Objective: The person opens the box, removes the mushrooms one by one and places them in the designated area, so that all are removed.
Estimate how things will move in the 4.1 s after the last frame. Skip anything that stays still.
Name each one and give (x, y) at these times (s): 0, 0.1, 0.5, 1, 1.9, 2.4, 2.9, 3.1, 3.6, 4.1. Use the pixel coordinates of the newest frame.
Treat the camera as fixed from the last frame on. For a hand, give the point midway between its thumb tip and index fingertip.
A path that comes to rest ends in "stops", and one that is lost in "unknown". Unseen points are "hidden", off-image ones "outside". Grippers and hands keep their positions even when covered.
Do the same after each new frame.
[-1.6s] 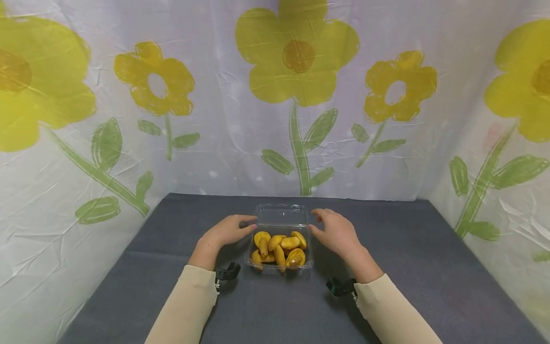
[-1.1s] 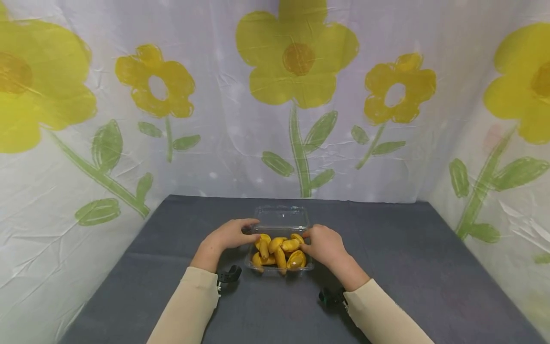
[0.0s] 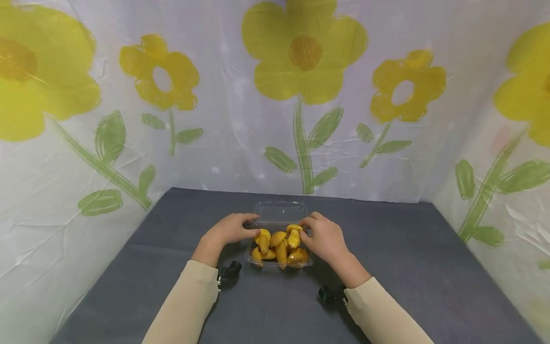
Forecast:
yellow toy mushroom: (294, 236) (294, 234) (298, 230) (308, 223) (329, 227) (326, 233) stops
right hand: (295, 230) (295, 228) (299, 225) (308, 219) (327, 221) (326, 225) (323, 227) (320, 225) (303, 228) (294, 244)

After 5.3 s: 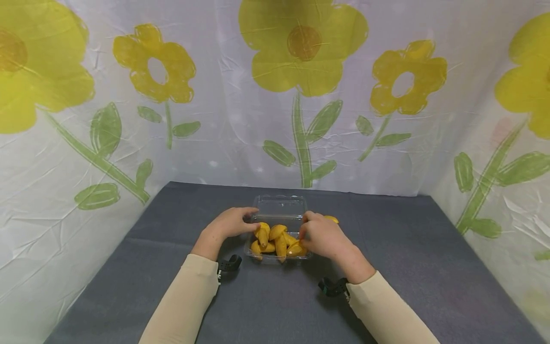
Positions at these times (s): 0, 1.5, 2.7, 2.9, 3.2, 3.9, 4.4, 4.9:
yellow toy mushroom: (297, 248) (308, 226) (338, 261) (335, 260) (341, 257) (350, 234) stops
right hand: (296, 242) (310, 216) (338, 235) (336, 251) (338, 250) (348, 226) (344, 222) (316, 217)

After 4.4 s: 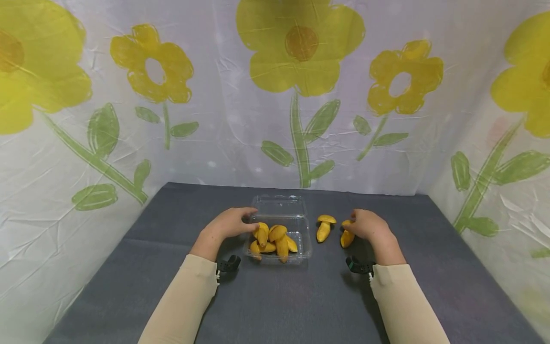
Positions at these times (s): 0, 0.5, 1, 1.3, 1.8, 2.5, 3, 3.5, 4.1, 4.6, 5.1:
yellow toy mushroom: (280, 242) (280, 242) (280, 242) (280, 242) (282, 241) (294, 223) (306, 219) (320, 211) (328, 210) (333, 211) (352, 212)
right hand: (342, 222) (315, 216) (291, 224) (278, 232) (276, 234) (291, 215) (303, 209) (317, 203) (325, 201) (329, 202) (347, 203)

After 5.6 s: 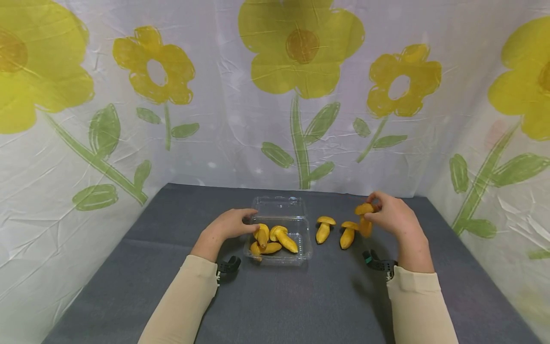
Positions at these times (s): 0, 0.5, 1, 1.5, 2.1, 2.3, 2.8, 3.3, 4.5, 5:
yellow toy mushroom: (365, 219) (373, 226) (373, 231) (374, 236) stops
right hand: (359, 210) (367, 216) (368, 221) (371, 227) (364, 220) (362, 214) (343, 206) (323, 211) (282, 238) (278, 244)

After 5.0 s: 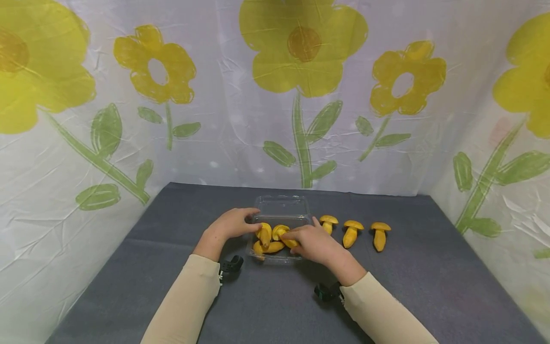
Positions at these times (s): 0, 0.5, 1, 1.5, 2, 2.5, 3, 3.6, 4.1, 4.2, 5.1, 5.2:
yellow toy mushroom: (284, 236) (286, 238) (287, 239) (289, 235) (294, 231) (310, 227) (328, 235) (332, 248) (324, 260) (325, 260) (324, 255) (325, 254)
right hand: (281, 244) (281, 246) (285, 244) (288, 232) (293, 224) (303, 225) (322, 234) (322, 246) (317, 253) (317, 252) (319, 248) (319, 247)

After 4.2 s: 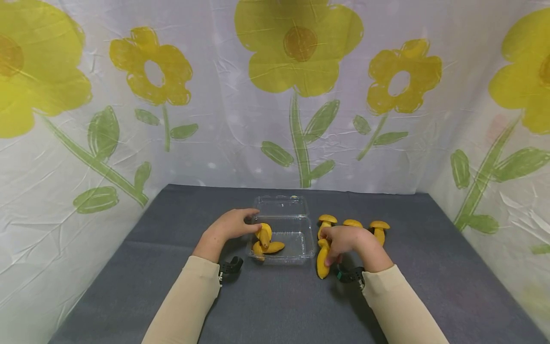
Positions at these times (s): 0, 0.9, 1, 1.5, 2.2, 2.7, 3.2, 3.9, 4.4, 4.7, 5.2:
right hand: (316, 252) (318, 247) (318, 246) (312, 234) (287, 239) (274, 245) (271, 246) (274, 253) (273, 252) (273, 253) (277, 247)

